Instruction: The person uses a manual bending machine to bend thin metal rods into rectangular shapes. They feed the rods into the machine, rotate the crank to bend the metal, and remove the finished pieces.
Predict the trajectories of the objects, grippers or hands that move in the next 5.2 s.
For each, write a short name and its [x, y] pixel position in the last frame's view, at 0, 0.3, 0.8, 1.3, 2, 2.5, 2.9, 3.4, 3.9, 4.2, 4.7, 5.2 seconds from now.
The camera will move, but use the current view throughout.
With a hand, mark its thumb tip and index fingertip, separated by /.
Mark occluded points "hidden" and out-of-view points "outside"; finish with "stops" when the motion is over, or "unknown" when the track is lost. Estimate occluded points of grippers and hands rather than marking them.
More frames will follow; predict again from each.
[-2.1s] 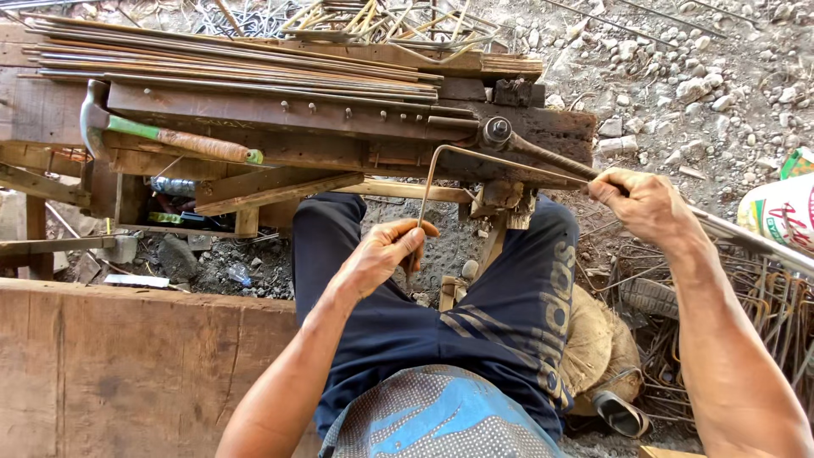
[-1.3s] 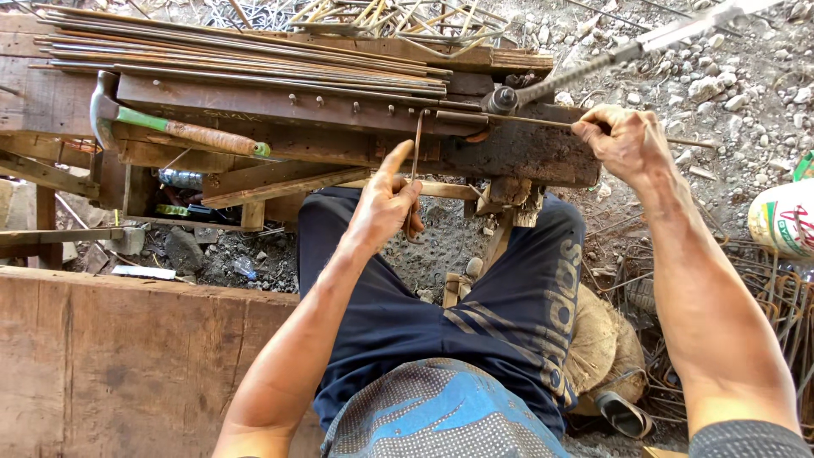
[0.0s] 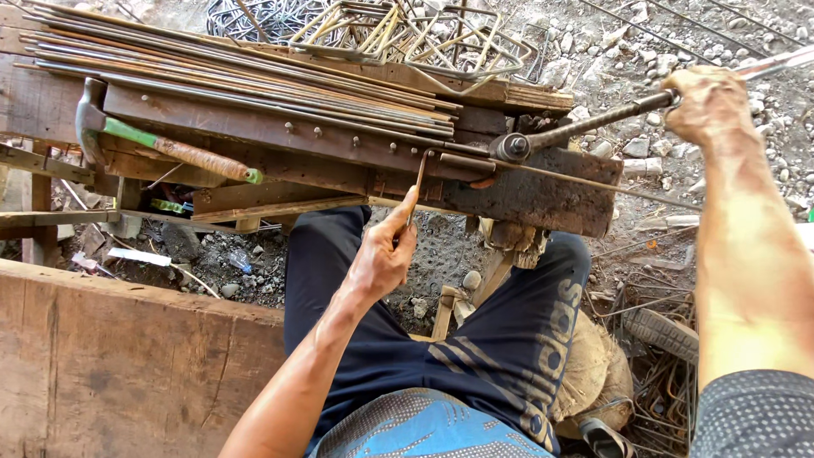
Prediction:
long metal bending lever: [674, 97] [675, 103] [691, 165] [689, 245] [688, 249] [667, 287] [669, 286] [664, 300] [666, 291] [670, 287] [664, 299] [670, 287]
thin metal rod bent into a rectangle: [471, 159] [473, 159] [481, 153] [488, 155] [488, 152] [491, 159] [490, 163] [493, 160] [490, 162] stops
left hand: [413, 231]/[416, 187] [415, 232]/[416, 189] [402, 256]/[407, 190] [404, 254]/[403, 194] [405, 256]/[408, 204] [413, 272]/[420, 260] [416, 273]/[406, 289] [407, 271]/[393, 283] [411, 275]/[403, 286] [389, 292]/[399, 289] [446, 352]/[453, 355] [456, 357]/[463, 358]
right hand: [677, 109]/[660, 95] [663, 96]/[687, 117] [655, 166]/[691, 173] [651, 237]/[678, 253] [648, 241]/[677, 252] [633, 277]/[656, 297] [632, 275]/[654, 286] [627, 288]/[650, 304] [628, 281]/[653, 294] [634, 277]/[655, 294] [628, 289]/[652, 305] [640, 275]/[655, 293]

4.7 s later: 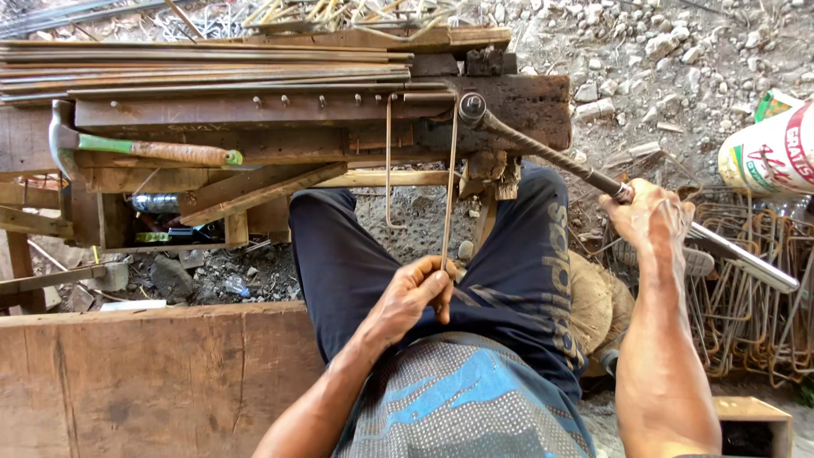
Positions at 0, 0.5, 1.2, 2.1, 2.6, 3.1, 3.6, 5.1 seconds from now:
long metal bending lever: [632, 197] [634, 185] [636, 178] [630, 201] [636, 167] [657, 142] stops
thin metal rod bent into a rectangle: [449, 94] [447, 93] [446, 90] [446, 94] [447, 88] [455, 93] [427, 168] [388, 127]
left hand: [448, 275]/[455, 277] [458, 277]/[464, 277] [473, 265]/[479, 255] [449, 277]/[457, 274] [478, 230]/[493, 241] [445, 187]/[456, 187] [316, 191]/[341, 163] [323, 132]/[322, 105]
right hand: [599, 196]/[623, 206] [606, 181]/[623, 195] [603, 177]/[624, 190] [598, 193]/[619, 210] [553, 185]/[559, 143] [513, 97]/[514, 105] [632, 102]/[602, 109] [503, 86]/[491, 105]

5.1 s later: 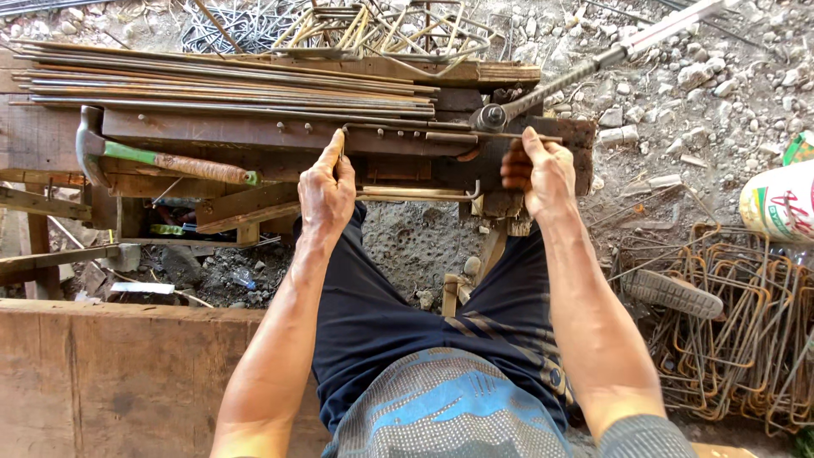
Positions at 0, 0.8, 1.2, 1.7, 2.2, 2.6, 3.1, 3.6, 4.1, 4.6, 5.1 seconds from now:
long metal bending lever: [613, 56] [627, 56] [631, 69] [659, 124] [658, 236] [649, 257] [655, 238] [654, 237] [659, 225] [663, 193] [667, 183]
thin metal rod bent into a rectangle: [410, 159] [408, 162] [417, 157] [409, 164] [408, 163] [404, 161] [406, 164] [406, 163] [407, 167] [408, 159] [410, 90]
left hand: [344, 160]/[345, 132] [343, 163]/[338, 135] [410, 170]/[400, 136] [469, 208]/[464, 205] [468, 204]/[465, 204] [465, 205]/[465, 199] [470, 206]/[467, 204] [466, 206]/[467, 202] [386, 205]/[373, 165] [343, 179]/[365, 141] [358, 132]/[375, 115]
right hand: [530, 129]/[515, 145] [629, 68]/[616, 59] [625, 79]/[638, 80] [642, 118]/[668, 138] [622, 233]/[649, 244] [622, 249]/[639, 265] [620, 236]/[642, 245] [622, 232]/[644, 244] [637, 221]/[645, 228] [635, 200]/[652, 195] [634, 188]/[652, 180]

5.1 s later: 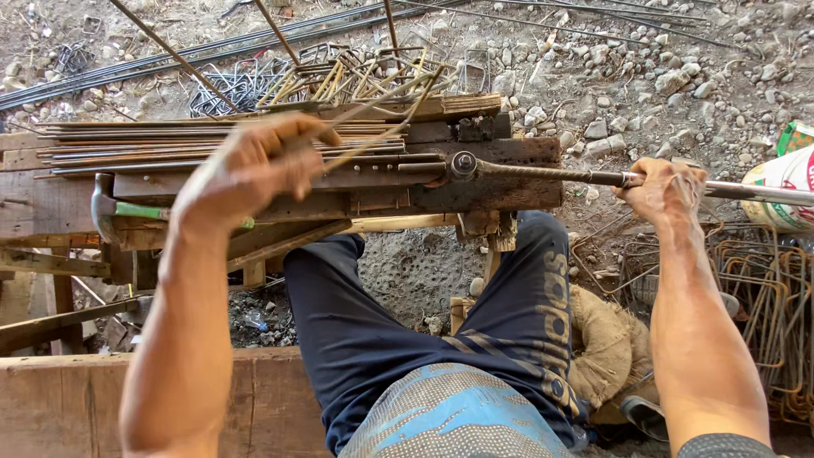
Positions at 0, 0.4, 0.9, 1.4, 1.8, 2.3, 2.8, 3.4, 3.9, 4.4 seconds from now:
long metal bending lever: [636, 181] [598, 117] [598, 117] [598, 117] [599, 102] [572, 66] [578, 72] [608, 102] [617, 274] [633, 217]
thin metal rod bent into a rectangle: [362, 125] [450, 283] [434, 261] [413, 224] [415, 225] [421, 224] [420, 224] [418, 224] [412, 223] [414, 229]
left hand: [320, 165]/[337, 150] [446, 376]/[453, 335] [442, 348]/[449, 313] [448, 291]/[442, 250] [450, 285]/[438, 244] [458, 286]/[449, 239] [450, 286]/[449, 241] [449, 286]/[447, 235] [437, 272]/[435, 226] [442, 272]/[441, 226]
right hand: [612, 190]/[628, 180] [504, 228]/[482, 244] [484, 226]/[465, 212] [519, 161]/[515, 158] [561, 144]/[556, 110] [566, 88]/[548, 74] [574, 84]/[592, 88] [581, 116]/[615, 120] [588, 266]/[614, 282] [616, 208]/[630, 224]

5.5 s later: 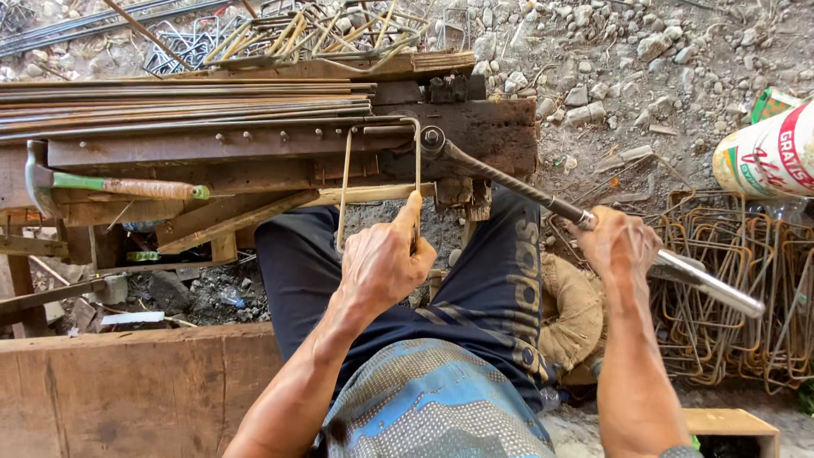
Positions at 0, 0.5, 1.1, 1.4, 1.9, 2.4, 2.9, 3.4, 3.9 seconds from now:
long metal bending lever: [593, 223] [571, 258] [605, 199] [529, 26] stops
thin metal rod bent into a rectangle: [380, 187] [379, 186] [291, 84] [362, 182] [401, 261] [351, 218] [347, 136] [265, 102] [128, 53]
left hand: [412, 239]/[409, 193] [412, 237]/[410, 194] [189, 98]/[189, 69] [241, 223]/[247, 194] [357, 312]/[370, 294] [326, 283]/[334, 263] [319, 211]/[306, 169] [229, 165]/[236, 150] [78, 77]/[89, 70]
right hand: [574, 220]/[589, 236] [560, 257]/[569, 270] [579, 196]/[602, 213] [532, 190]/[515, 154] [399, 194]/[386, 193] [399, 278]/[396, 265] [395, 170]/[392, 168] [318, 137]/[318, 131] [433, 171]/[426, 164]

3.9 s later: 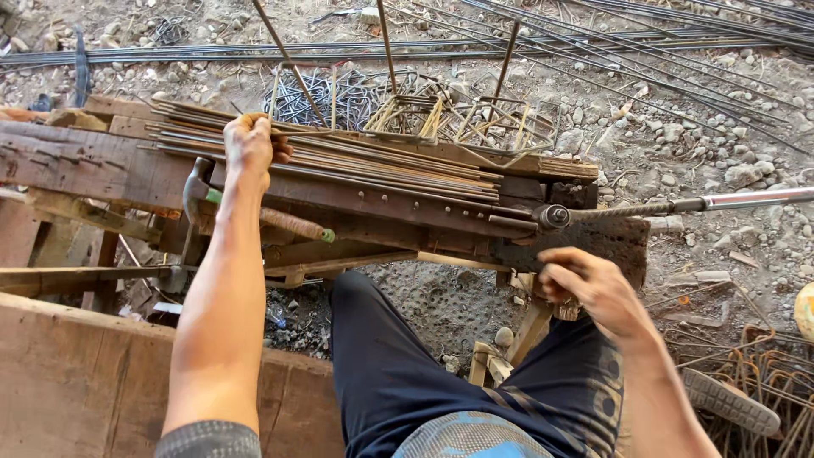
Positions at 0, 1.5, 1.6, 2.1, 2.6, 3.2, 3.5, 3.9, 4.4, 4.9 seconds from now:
thin straight metal rod: hidden [251, 154] [253, 169] [424, 236] [411, 192] [393, 195] [392, 192] [401, 192] [407, 196] [385, 196]
left hand: [260, 120]/[269, 116] [251, 156]/[247, 151] [246, 171]/[239, 166] [389, 233]/[386, 228] [415, 197]/[415, 193] [376, 196]/[378, 192] [405, 185]/[411, 179] [412, 183]/[412, 183] [397, 210]/[399, 193] [353, 196]/[351, 179]
right hand: [551, 270]/[541, 260] [614, 279]/[609, 264] [610, 277]/[608, 260] [590, 277]/[593, 273] [598, 233]/[602, 231] [606, 234]/[612, 230] [605, 236]/[612, 231] [605, 236]/[610, 231] [627, 237]/[631, 233] [608, 237]/[609, 233]

